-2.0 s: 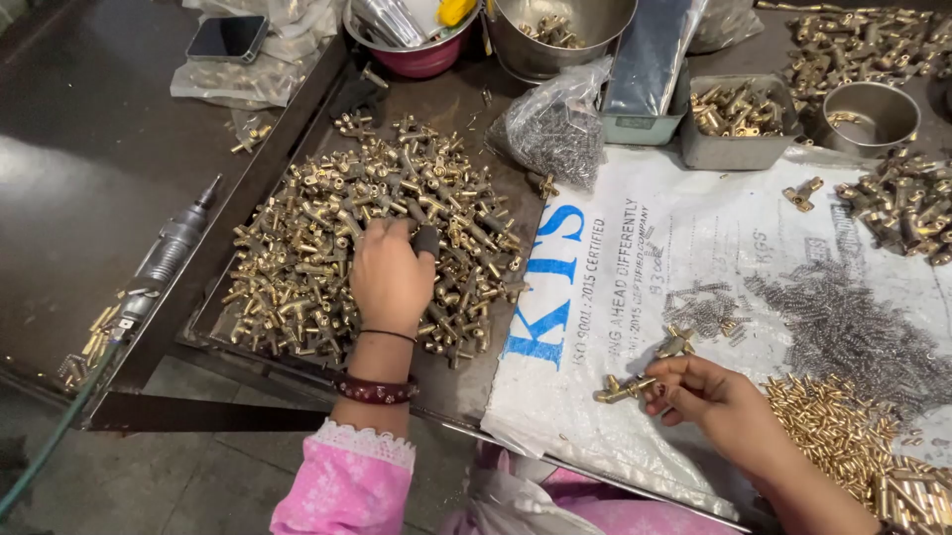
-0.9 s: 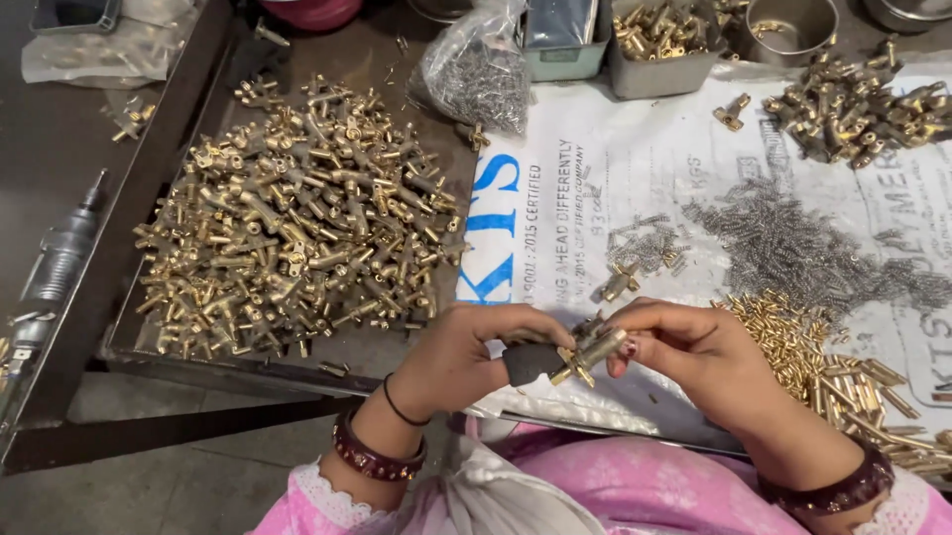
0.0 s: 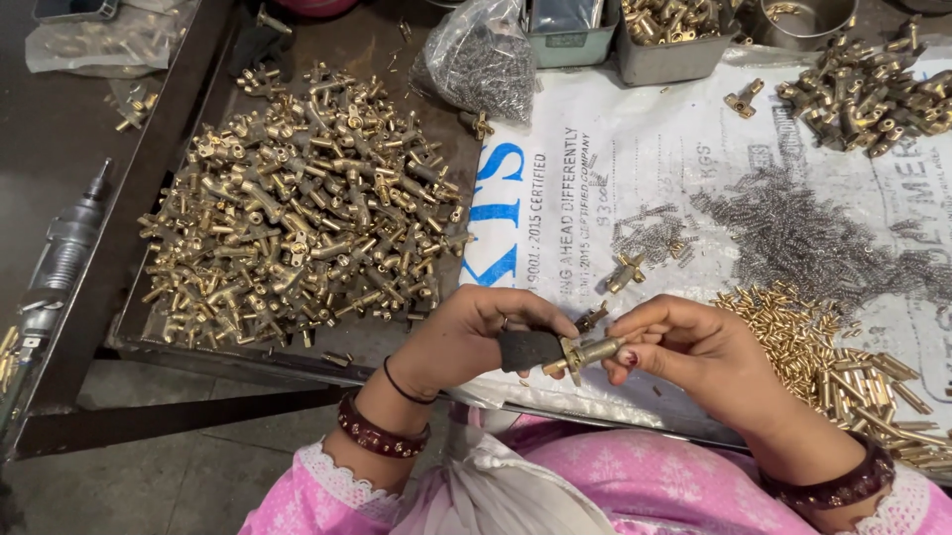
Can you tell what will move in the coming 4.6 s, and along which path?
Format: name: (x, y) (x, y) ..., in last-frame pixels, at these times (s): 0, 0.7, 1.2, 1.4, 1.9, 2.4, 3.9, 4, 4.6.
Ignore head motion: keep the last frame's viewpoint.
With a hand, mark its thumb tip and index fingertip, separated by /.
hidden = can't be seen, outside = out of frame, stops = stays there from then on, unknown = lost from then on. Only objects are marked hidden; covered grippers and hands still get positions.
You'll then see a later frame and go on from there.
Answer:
brass valve fitting: hidden hidden hidden hidden (429, 223) (425, 251) hidden hidden hidden
left hand: (539, 350)/(568, 331) (502, 311)/(530, 280) (326, 197)/(335, 181) (347, 217)/(356, 173) (392, 221)/(396, 202) (392, 281)/(396, 245) (390, 287)/(396, 257) (381, 275)/(389, 256) (380, 269)/(347, 202)
right hand: (632, 352)/(616, 339) (629, 350)/(615, 333) (637, 339)/(631, 316) (630, 341)/(624, 320) (457, 239)/(433, 190) (451, 253)/(432, 229) (406, 164)/(403, 145) (403, 169)/(398, 152) (423, 180)/(408, 180)

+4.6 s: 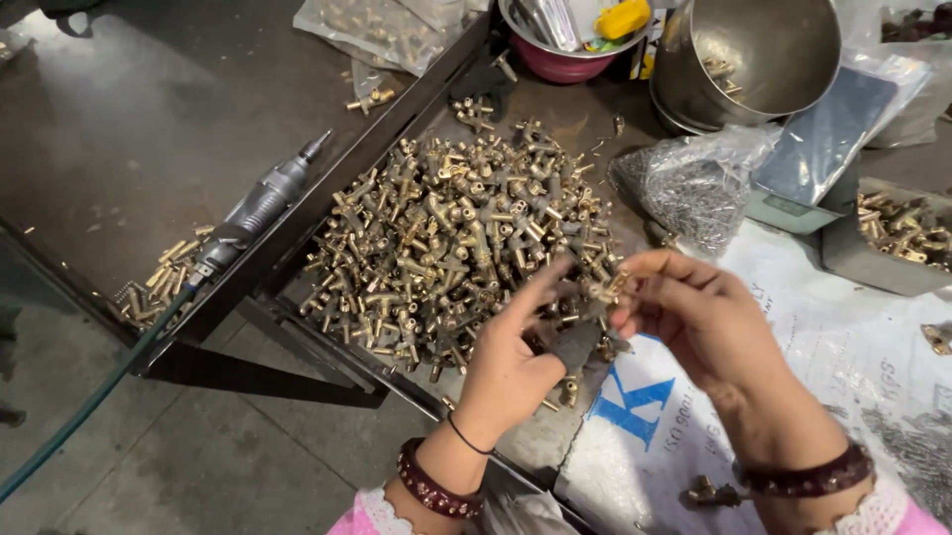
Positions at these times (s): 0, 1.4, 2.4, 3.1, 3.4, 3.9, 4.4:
small bunch of brass fittings: hidden (513, 365) (522, 346) (514, 345) (544, 374) (539, 368) (538, 363)
brass valve fitting: hidden (593, 201) (603, 305) (599, 313) hidden hidden hidden
left hand: (568, 343)/(565, 268) (514, 313)/(525, 333) (572, 341)/(586, 297) (555, 351)/(576, 305) (533, 337)/(573, 331) (520, 303)/(559, 289) (510, 302)/(551, 278)
right hand: (644, 280)/(626, 272) (597, 206)/(599, 183) (663, 298)/(642, 294) (652, 302)/(627, 299) (608, 232)/(601, 218) (600, 259)/(589, 245) (576, 271)/(560, 240)

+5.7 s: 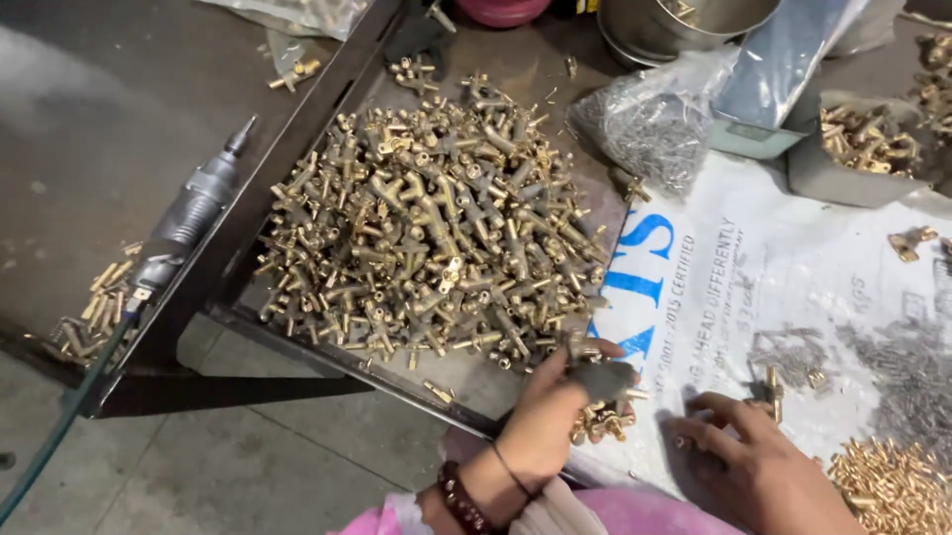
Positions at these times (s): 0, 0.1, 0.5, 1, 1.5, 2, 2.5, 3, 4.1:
small bunch of brass fittings: (602, 409) (619, 390) (651, 408) (621, 412) stops
handful of brass fittings: hidden hidden hidden hidden (383, 171) (368, 199) (350, 231) (493, 276) (481, 250)
left hand: (610, 373)/(621, 357) (648, 397)/(644, 368) (642, 451)/(659, 369) (433, 231)/(405, 212) (389, 178)/(401, 146) (392, 182)/(406, 160) (295, 193)/(336, 195) (516, 301)/(499, 222) (469, 285)/(484, 219)
right hand: (691, 477)/(677, 423) (685, 459)/(667, 418) (652, 312)/(643, 289) (446, 167)/(424, 127) (504, 140)/(504, 117) (542, 87)/(535, 82) (452, 161)/(463, 149) (528, 225)/(529, 230) (550, 251)/(531, 277)

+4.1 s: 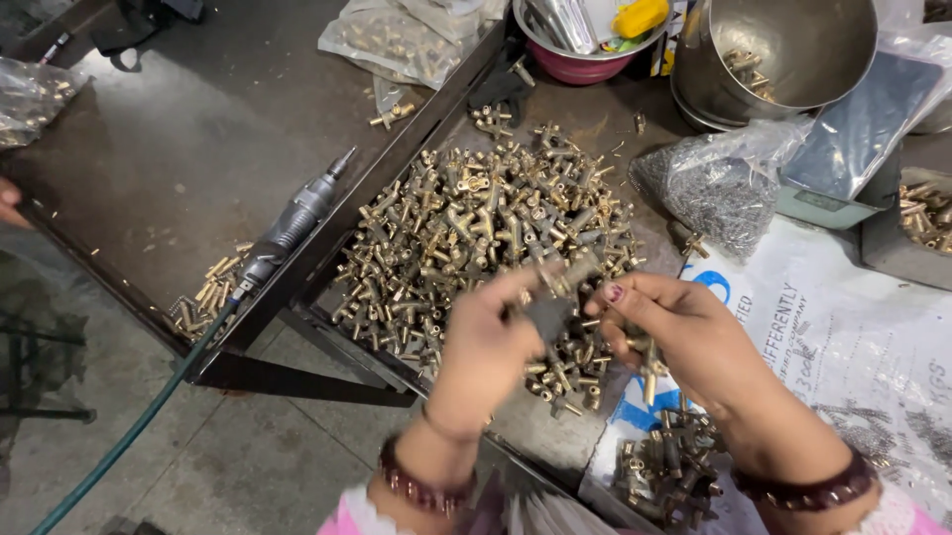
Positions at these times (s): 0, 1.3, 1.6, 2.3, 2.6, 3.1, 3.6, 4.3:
handful of brass fittings: (553, 285) (573, 397) (595, 425) (691, 496) hidden hidden hidden hidden
left hand: (539, 315)/(559, 258) (586, 361)/(611, 349) (609, 377)/(640, 374) (692, 467)/(716, 423) (526, 345)/(538, 307) (521, 317)/(515, 304) (522, 321)/(539, 286) (534, 328)/(554, 309)
right hand: (618, 294)/(596, 315) (653, 361)/(635, 362) (676, 377)/(658, 379) (739, 450)/(721, 438) (623, 320)/(620, 292) (571, 269)/(569, 245) (624, 269)/(630, 252) (611, 282)/(623, 257)

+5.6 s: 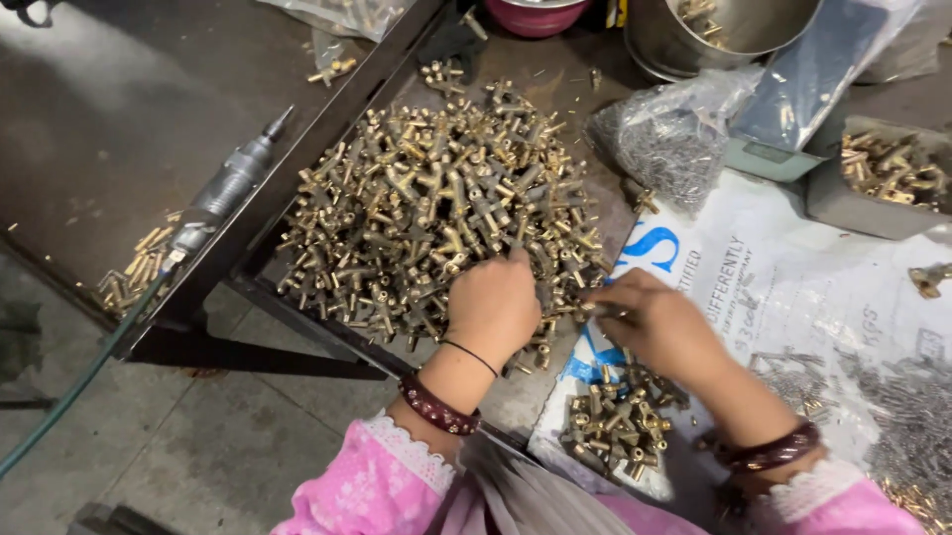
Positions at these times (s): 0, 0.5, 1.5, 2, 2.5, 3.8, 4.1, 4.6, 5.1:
small bunch of brass fittings: (622, 419) (622, 419) (622, 419) (622, 419) (622, 419) (618, 321) (629, 334) (615, 340) (615, 340)
large heap of brass fittings: (443, 215) (443, 215) (433, 191) (434, 163) (433, 196) (446, 186) stops
left hand: (519, 287)/(517, 260) (497, 300)/(517, 294) (552, 293)/(562, 272) (554, 259)/(558, 222) (580, 197)/(596, 164) (575, 348)/(597, 258) (637, 339)/(616, 271) (448, 160)/(460, 129) (486, 121)/(503, 111)
right hand: (601, 327)/(590, 300) (618, 324)/(622, 294) (563, 182)/(583, 159) (612, 156)/(613, 134) (848, 386)/(835, 357) (613, 366)/(638, 273) (640, 314)/(642, 266) (719, 305)/(712, 281) (715, 307)/(704, 289)

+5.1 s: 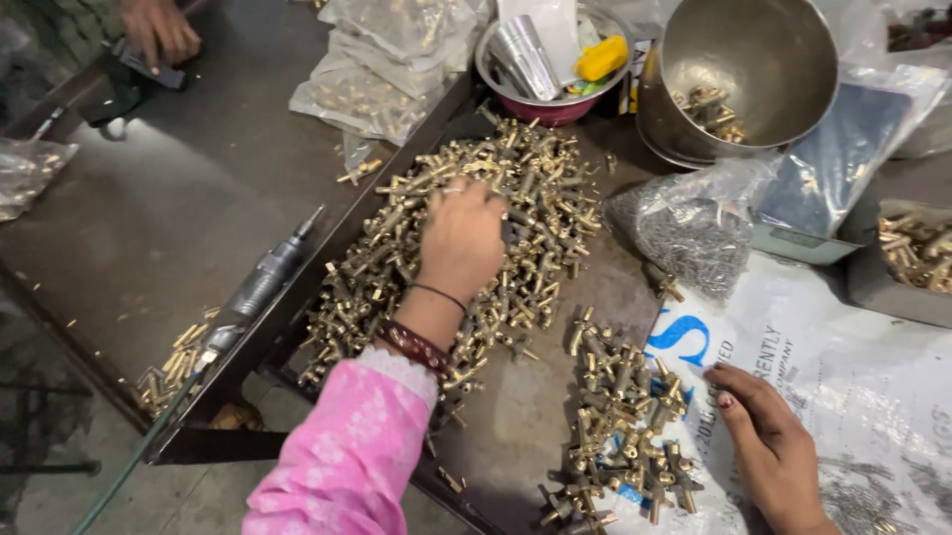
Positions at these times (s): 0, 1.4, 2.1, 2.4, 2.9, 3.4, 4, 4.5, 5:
brass valve fitting: hidden (536, 339) (587, 348) (591, 352) hidden hidden hidden hidden hidden
brass valve fitting: hidden hidden hidden hidden hidden hidden (558, 234) (595, 414) (596, 416)
left hand: (482, 219)/(499, 208) (516, 337)/(534, 294) (555, 341)/(564, 308) (557, 345)/(571, 313) (544, 369)/(566, 348) (554, 495)/(557, 489) (490, 463)/(498, 423) (544, 420)/(571, 383) (551, 411)/(569, 387)
right hand: (727, 399)/(715, 378) (727, 406)/(715, 388) (723, 405)/(713, 386) (722, 404)/(712, 385) (721, 406)/(712, 387) (551, 278)/(549, 258) (563, 237)/(559, 227) (622, 403)/(605, 389) (624, 404)/(604, 392)

